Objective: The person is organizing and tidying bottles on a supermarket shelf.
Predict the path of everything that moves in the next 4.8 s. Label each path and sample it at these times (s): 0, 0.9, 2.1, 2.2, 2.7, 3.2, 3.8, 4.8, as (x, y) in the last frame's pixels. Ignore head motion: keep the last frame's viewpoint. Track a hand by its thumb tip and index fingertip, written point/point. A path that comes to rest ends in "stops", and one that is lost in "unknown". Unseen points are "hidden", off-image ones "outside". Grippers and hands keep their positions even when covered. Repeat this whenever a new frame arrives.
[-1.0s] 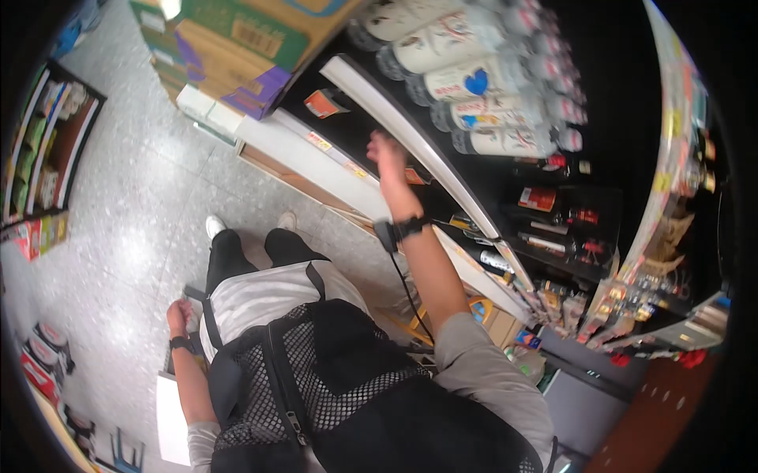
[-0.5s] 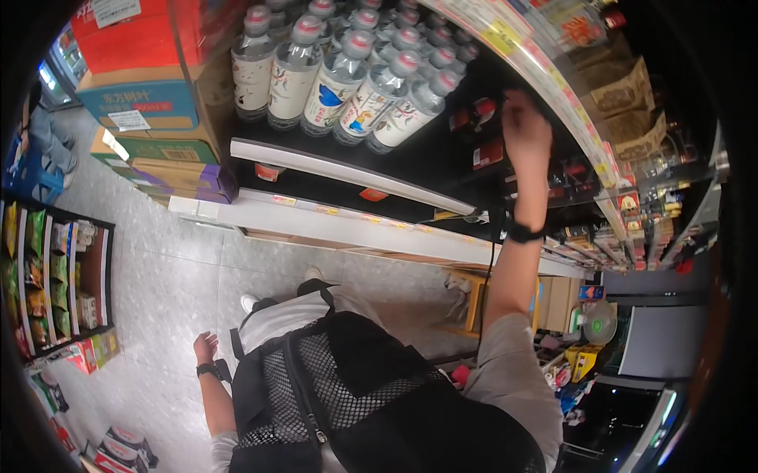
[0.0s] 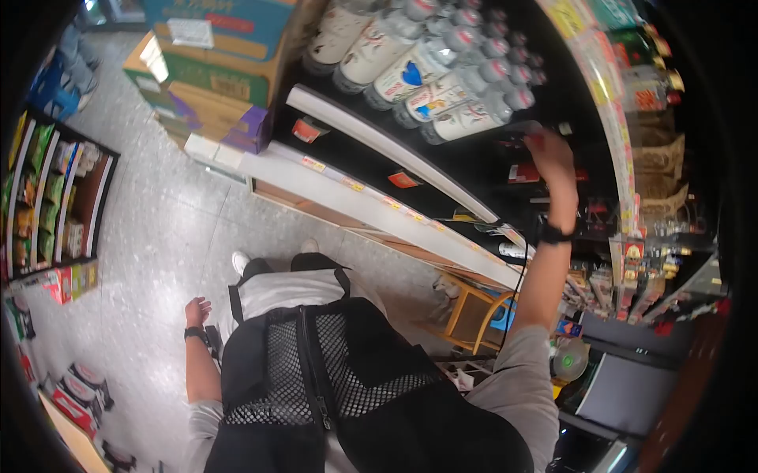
dark liquor bottle with red and gold label and red cap: (309, 129) (309, 129) (309, 129) (307, 126) (339, 147) (370, 270) (458, 279) (413, 271)
left hand: (197, 295)/(204, 294) (197, 323)/(202, 321) (199, 333)/(205, 329) (198, 332)/(204, 328) (175, 324)/(181, 321) (276, 221)/(287, 232) (442, 296)/(448, 265) (387, 290)/(393, 258)
right hand: (530, 136)/(535, 131) (368, 140)/(375, 138) (323, 128)/(359, 119) (302, 117)/(340, 105) (323, 134)/(336, 130) (437, 265)/(406, 240) (484, 281)/(477, 264) (443, 286)/(429, 254)

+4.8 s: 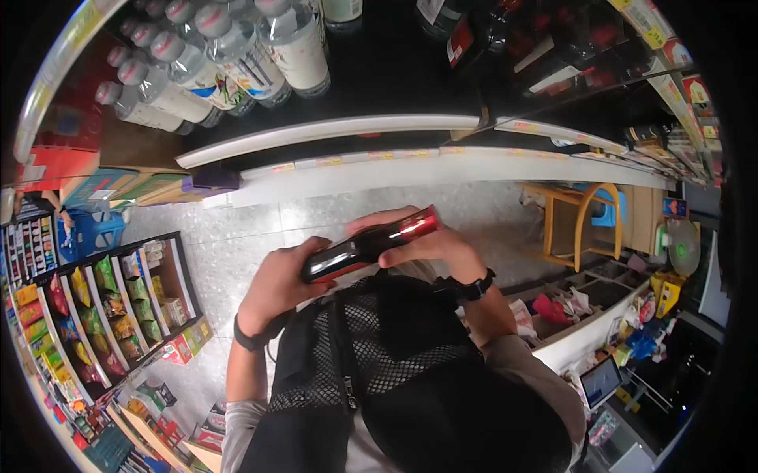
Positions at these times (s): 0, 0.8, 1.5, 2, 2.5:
dark liquor bottle with red and gold label and red cap: (365, 247) (405, 238) (449, 168) (420, 138) (417, 76)
left hand: (331, 283)/(329, 245) (379, 265)/(377, 234) (332, 265)/(325, 259) (312, 310)/(310, 309) (322, 313)/(321, 310)
right hand: (380, 263)/(356, 227) (423, 226)/(418, 207) (442, 169)/(453, 157) (406, 127)/(418, 119) (447, 72)/(438, 60)

